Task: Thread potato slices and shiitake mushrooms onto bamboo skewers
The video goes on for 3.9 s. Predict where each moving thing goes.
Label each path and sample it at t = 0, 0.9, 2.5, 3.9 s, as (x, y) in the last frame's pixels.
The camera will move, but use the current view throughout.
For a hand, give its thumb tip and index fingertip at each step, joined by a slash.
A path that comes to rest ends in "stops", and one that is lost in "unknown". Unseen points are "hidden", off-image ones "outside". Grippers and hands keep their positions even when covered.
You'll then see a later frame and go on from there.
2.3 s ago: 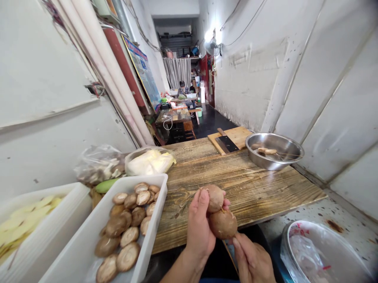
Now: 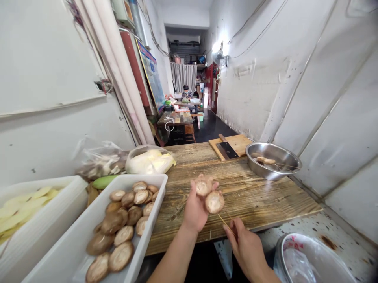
double bamboo skewer with two shiitake mushrooms: (210, 196) (221, 194) (267, 160) (267, 160)
left hand: (193, 181)/(204, 175) (205, 189)/(220, 189) (147, 203)/(150, 199) (204, 196)/(203, 193)
right hand: (224, 227)/(231, 232) (229, 221)/(227, 236) (233, 179)/(235, 182) (242, 252)/(230, 238)

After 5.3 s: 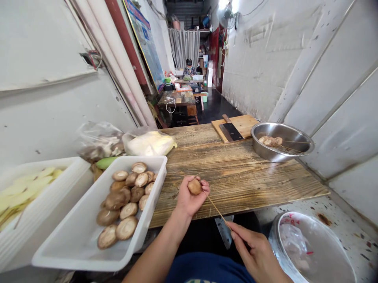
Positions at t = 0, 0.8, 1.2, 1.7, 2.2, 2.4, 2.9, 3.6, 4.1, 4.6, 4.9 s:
light brown shiitake mushroom: (195, 186) (203, 182) (202, 184) (204, 183) (204, 184) (204, 185) (206, 185) (210, 186) (211, 187) (212, 187) (205, 184)
bamboo skewer: (217, 209) (223, 201) (222, 207) (223, 206) (223, 207) (223, 207) (224, 207) (224, 206) (224, 207) (226, 206) (223, 209)
left hand: (194, 175)/(197, 179) (196, 172)/(204, 173) (196, 173)/(205, 175) (199, 174)/(205, 174) (200, 175)/(206, 176) (200, 175)/(205, 176) (202, 175)/(208, 176) (209, 176)/(213, 177) (210, 178)/(214, 178) (205, 176)/(214, 176) (203, 180)/(208, 178)
right hand: (233, 235)/(221, 222) (238, 227)/(227, 215) (237, 231)/(226, 218) (239, 231)/(228, 219) (239, 233)/(227, 220) (239, 233)/(227, 221) (239, 232)/(226, 221) (236, 228)/(225, 218) (232, 222)/(221, 214) (227, 209)/(219, 208) (222, 207)/(215, 208)

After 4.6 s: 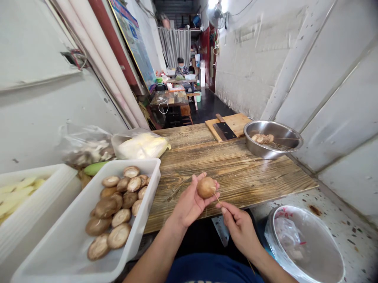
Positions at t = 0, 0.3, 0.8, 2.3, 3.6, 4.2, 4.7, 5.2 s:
light brown shiitake mushroom: (206, 188) (199, 185) (186, 188) (184, 190) (183, 184) (179, 198) (176, 214) (211, 183)
dark brown shiitake mushroom: (106, 208) (106, 208) (106, 208) (106, 208) (106, 208) (128, 200) (149, 192) (198, 183)
bamboo skewer: (221, 206) (218, 209) (212, 210) (210, 209) hidden (194, 206) (193, 223) (228, 215)
left hand: (198, 177)/(208, 176) (197, 181)/(202, 178) (183, 185)/(184, 182) (184, 189)/(183, 185) (183, 183)/(180, 178) unknown
right hand: (221, 209)/(214, 208) (217, 207)/(211, 208) (239, 159)/(237, 153) (222, 161)/(224, 159) (208, 179)/(206, 178) (193, 210)/(189, 212) (194, 227)/(188, 233) (219, 196)/(215, 199)

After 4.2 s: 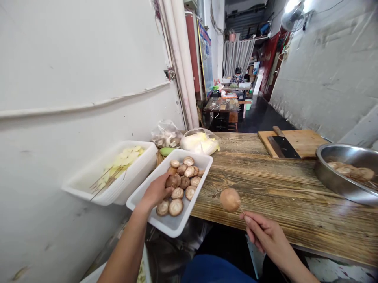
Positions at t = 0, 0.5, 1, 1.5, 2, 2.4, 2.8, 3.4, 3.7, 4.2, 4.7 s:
light brown shiitake mushroom: (230, 200) (227, 213) (264, 199) (254, 207) (264, 218) (263, 218) (263, 218) (266, 220) (267, 218) (274, 227) (275, 239)
dark brown shiitake mushroom: (189, 182) (209, 183) (243, 193) (246, 192) (250, 192) (250, 192) (250, 192) (250, 192) (250, 192) (252, 199) (253, 198)
bamboo skewer: (244, 215) (243, 230) (282, 243) (262, 224) (271, 236) (269, 232) (271, 233) (274, 235) (277, 238) (282, 244) (287, 259)
right hand: (244, 218)/(236, 218) (246, 235)/(235, 237) (274, 218)/(265, 218) (266, 229)/(255, 233) (272, 230)/(265, 241) (270, 231)/(259, 237) (272, 235)/(266, 248) (277, 233)/(271, 247) (278, 234)/(270, 244) (285, 246)/(277, 259) (292, 257)/(283, 272)

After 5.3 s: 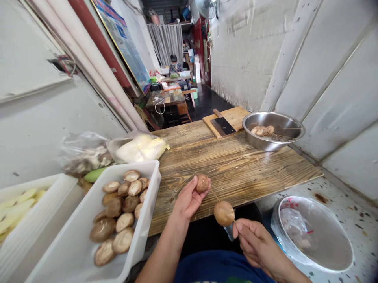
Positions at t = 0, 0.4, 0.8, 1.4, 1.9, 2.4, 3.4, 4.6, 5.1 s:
light brown shiitake mushroom: (224, 213) (224, 214) (224, 215) (223, 212) (219, 209) (214, 197) (196, 192) (193, 188) (190, 185)
dark brown shiitake mushroom: (202, 184) (203, 184) (206, 186) (208, 189) (208, 190) (204, 180) (186, 178) (183, 179) (178, 176)
bamboo skewer: (235, 225) (235, 224) (236, 226) (235, 223) (231, 219) (226, 208) (219, 222) (218, 211) (204, 211)
bamboo skewer: hidden hidden hidden hidden hidden hidden hidden (220, 163) (218, 212)
left hand: (197, 178)/(201, 177) (199, 178)/(203, 176) (202, 180)/(206, 176) (205, 183)/(208, 179) (206, 184)/(211, 182) (199, 182)/(204, 174) (184, 181)/(192, 176) (186, 183)/(187, 176) (181, 177)/(181, 173)
right hand: (236, 221)/(235, 237) (237, 221)/(235, 237) (237, 223)/(236, 239) (236, 220)/(236, 235) (232, 215)/(232, 230) (225, 206)/(223, 218) (245, 163)/(237, 158) (222, 167)/(224, 168) (228, 231)/(212, 218)

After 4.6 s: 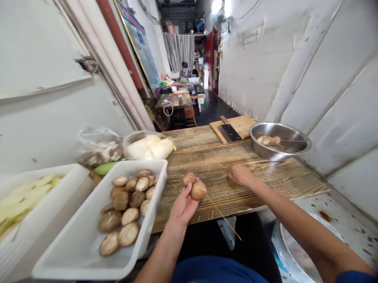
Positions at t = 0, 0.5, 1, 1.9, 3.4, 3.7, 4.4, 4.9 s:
light brown shiitake mushroom: (198, 190) (196, 187) (195, 184) (195, 182) (202, 184) (202, 184) (204, 187) (206, 189)
dark brown shiitake mushroom: (190, 180) (185, 177) (184, 177) (184, 172) (190, 173) (191, 173) (194, 173) (194, 175)
bamboo skewer: (221, 215) (209, 213) (213, 212) (211, 209) (212, 211) (212, 209) (214, 210) (215, 208)
bamboo skewer: (225, 168) (223, 215) (220, 211) (211, 204) (222, 209) (222, 208) (217, 206) (217, 203)
left hand: (192, 184)/(193, 178) (188, 178)/(188, 174) (188, 178)/(188, 177) (188, 175)/(189, 173) (194, 177)/(195, 175) (193, 178)/(197, 175) (195, 181)/(199, 177) (189, 181)/(199, 177)
right hand: (227, 173)/(229, 174) (232, 235)/(217, 220) (230, 237)/(216, 220) (229, 233)/(216, 217) (232, 233)/(216, 215) (231, 231)/(216, 213) (220, 221)/(211, 212) (225, 222)/(215, 212)

